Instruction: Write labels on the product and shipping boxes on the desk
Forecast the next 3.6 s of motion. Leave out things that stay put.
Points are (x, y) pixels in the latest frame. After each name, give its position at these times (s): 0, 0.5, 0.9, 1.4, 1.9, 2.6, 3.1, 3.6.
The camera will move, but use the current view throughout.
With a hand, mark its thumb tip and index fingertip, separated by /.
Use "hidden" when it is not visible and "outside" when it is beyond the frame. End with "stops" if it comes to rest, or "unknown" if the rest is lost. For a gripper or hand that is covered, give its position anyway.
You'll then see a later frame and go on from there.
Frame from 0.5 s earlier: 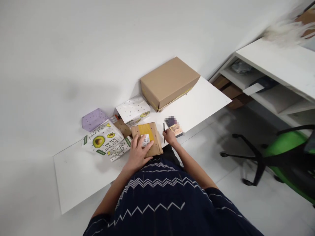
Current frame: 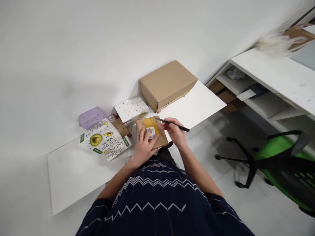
black pen: (173, 125) (156, 127) (154, 127) (152, 127) (156, 126) hidden hidden hidden
left hand: (158, 149)/(159, 136) (157, 149)/(151, 136) stops
right hand: (168, 123)/(166, 121) (146, 125)/(144, 125) (144, 126)/(143, 127) (143, 126)/(143, 127) (147, 123)/(146, 124) (157, 133)/(153, 128) (166, 130)/(174, 124) (173, 128)/(171, 127)

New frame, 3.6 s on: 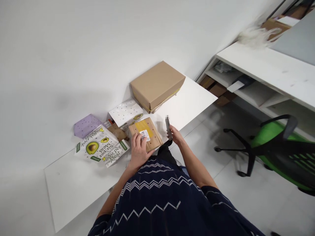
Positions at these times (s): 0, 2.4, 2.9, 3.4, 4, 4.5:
dotted brown BOPP cardboard box: (145, 135) (145, 135) (145, 135) (139, 138) (136, 133) (123, 119)
smartphone with illustrated case: (168, 127) (140, 147) (174, 128) (166, 130) (168, 134) (168, 134)
right hand: (169, 127)/(168, 126) (151, 133)/(138, 138) (172, 126)/(175, 122) (164, 132)/(167, 126) (152, 135)/(153, 141) (154, 111)/(148, 112)

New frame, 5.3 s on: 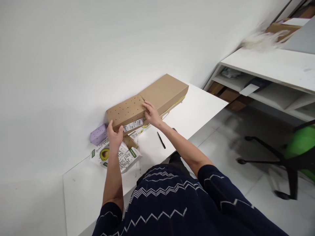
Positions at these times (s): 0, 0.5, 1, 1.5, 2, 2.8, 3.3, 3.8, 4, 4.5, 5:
black pen: (161, 140) (161, 140) (161, 140) (161, 140) (161, 140) (161, 140) (161, 140) (161, 140) (164, 138) (170, 132) (174, 131)
long plain cardboard box with yellow tape: (165, 94) (165, 94) (164, 96) (175, 133) (160, 143) (158, 144) (159, 147) stops
left hand: (122, 126)/(112, 120) (130, 130)/(126, 125) (162, 124)/(153, 112) (152, 136)/(146, 126) (141, 135)/(138, 129) (142, 133)/(138, 131) (146, 135)/(139, 131) (147, 137)/(142, 132) (148, 137)/(142, 132) (148, 136)/(142, 130) (142, 145)/(136, 143)
right hand: (144, 111)/(140, 104) (179, 101)/(180, 98) (188, 90)/(184, 90) (203, 131)/(206, 129) (179, 146)/(185, 148) (174, 147)/(179, 140) (176, 151)/(183, 149) (166, 139)/(167, 141) unknown

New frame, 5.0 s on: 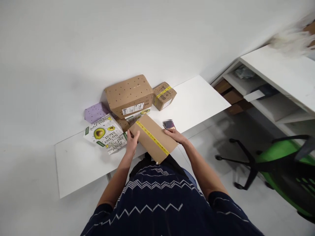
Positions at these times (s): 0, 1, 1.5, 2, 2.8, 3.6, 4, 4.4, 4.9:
black pen: (174, 126) (234, 141) (225, 146) hidden hidden (240, 158) (228, 147) (204, 136) (196, 133)
long plain cardboard box with yellow tape: (154, 138) (162, 131) (160, 133) (173, 141) (181, 137) (164, 137) (161, 133) stops
left hand: (137, 131)/(131, 129) (145, 149)/(139, 141) (135, 133)/(138, 132) (151, 147)/(143, 139) (152, 140)/(150, 137) (167, 147)/(167, 139) (169, 149)/(167, 137) stops
right hand: (163, 131)/(162, 135) (170, 136)/(166, 134) (164, 126)/(160, 124) (174, 137)/(167, 128) (180, 130)/(173, 130) (175, 125)/(169, 119) (168, 121)/(162, 125) (161, 125)/(159, 125) (159, 126)/(157, 127)

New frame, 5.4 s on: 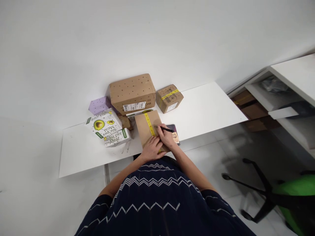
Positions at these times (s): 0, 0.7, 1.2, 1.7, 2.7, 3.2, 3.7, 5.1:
smartphone with illustrated case: (173, 134) (173, 134) (173, 134) (172, 134) (159, 138) (156, 140) (164, 136) (179, 133)
right hand: (158, 126)/(157, 128) (164, 134)/(165, 134) (168, 133)/(168, 131) (167, 135)/(175, 128) (164, 131)/(151, 132) (160, 131)/(148, 134) (170, 129)/(156, 130) (167, 131)/(165, 132)

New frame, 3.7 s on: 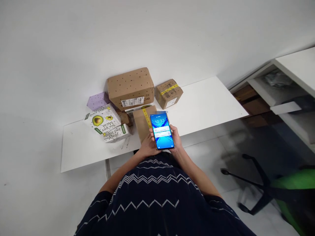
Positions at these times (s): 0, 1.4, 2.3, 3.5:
black pen: hidden hidden (158, 124) (171, 121)
smartphone with illustrated case: (162, 131) (178, 128) stops
long plain cardboard box with yellow tape: (147, 124) (147, 124) (145, 129) (150, 112)
left hand: (164, 148)/(162, 138) (148, 139)/(146, 132) (133, 144)/(126, 138) (138, 129)/(130, 121)
right hand: (168, 124)/(155, 126) (166, 127)/(165, 128) (159, 128)/(159, 126) (168, 113)/(169, 118)

